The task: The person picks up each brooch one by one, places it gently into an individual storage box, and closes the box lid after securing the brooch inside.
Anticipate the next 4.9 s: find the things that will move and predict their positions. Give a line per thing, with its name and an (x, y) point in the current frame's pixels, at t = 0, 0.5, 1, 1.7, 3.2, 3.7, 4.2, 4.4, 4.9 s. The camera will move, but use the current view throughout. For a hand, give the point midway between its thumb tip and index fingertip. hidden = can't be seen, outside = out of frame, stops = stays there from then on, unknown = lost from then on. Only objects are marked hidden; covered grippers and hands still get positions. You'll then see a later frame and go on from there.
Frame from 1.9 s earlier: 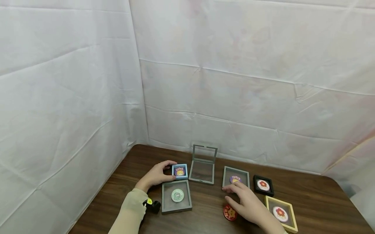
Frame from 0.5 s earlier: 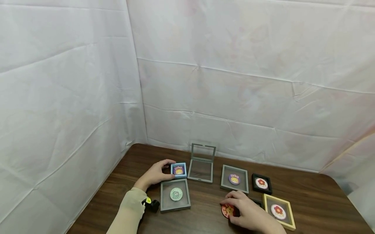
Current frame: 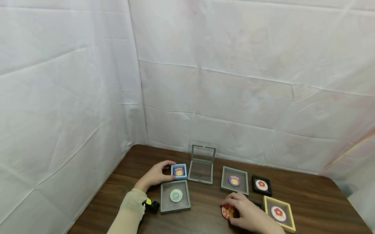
round red brooch with gold pattern: (228, 211) (228, 212) (228, 213) (231, 211) (229, 197) (219, 183) (213, 174) (212, 171) (213, 170)
right hand: (224, 214) (224, 215) (223, 217) (224, 211) (224, 198) (215, 183) (210, 173) (210, 171) (211, 169)

